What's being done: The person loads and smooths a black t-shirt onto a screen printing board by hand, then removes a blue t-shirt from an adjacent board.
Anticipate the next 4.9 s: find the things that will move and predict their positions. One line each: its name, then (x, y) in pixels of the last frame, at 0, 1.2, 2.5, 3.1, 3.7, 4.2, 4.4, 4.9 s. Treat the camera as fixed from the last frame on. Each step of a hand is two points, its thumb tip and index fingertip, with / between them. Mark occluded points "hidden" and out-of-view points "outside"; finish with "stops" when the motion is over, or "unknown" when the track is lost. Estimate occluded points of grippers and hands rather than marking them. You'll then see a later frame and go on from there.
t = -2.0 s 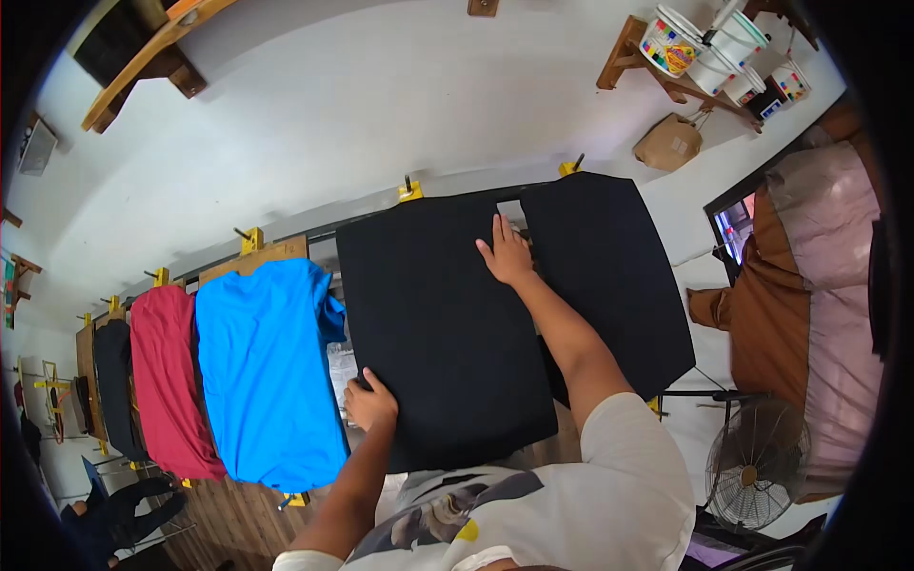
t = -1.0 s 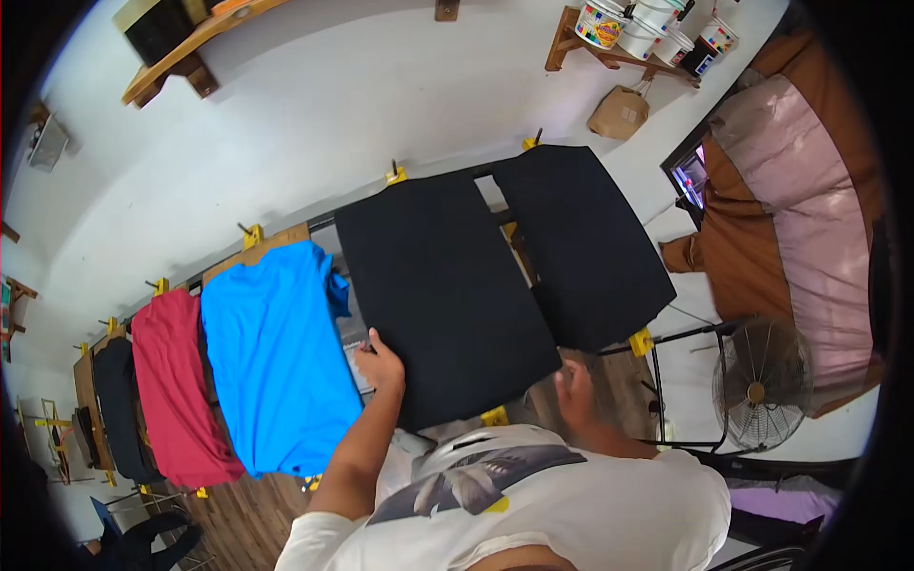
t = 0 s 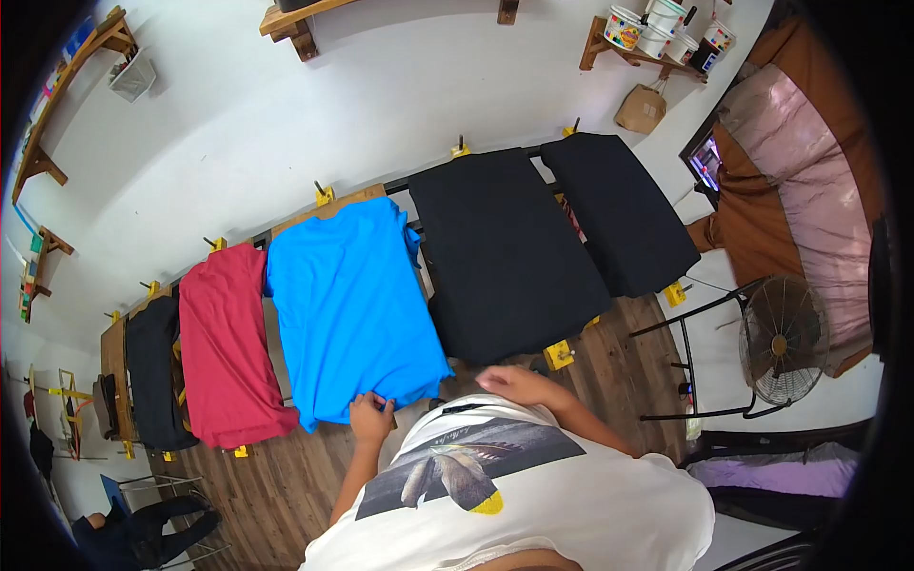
blue t-shirt: (351, 308) (352, 309) (348, 310) (333, 305) (334, 340) (313, 363) (324, 381) (319, 364)
left hand: (393, 404)/(380, 407) (384, 396)/(380, 403) (344, 413)/(341, 404) (318, 411)/(315, 406) (293, 436)/(283, 424) (224, 426)/(224, 433) (247, 462)/(231, 445) (237, 439)/(219, 426)
right hand: (483, 384)/(477, 382) (786, 518)/outside (387, 415)/(368, 404) (368, 407)/(371, 397) (379, 410)/(383, 407) (331, 440)/(338, 438) (371, 408)/(384, 414) (400, 382)/(418, 400)

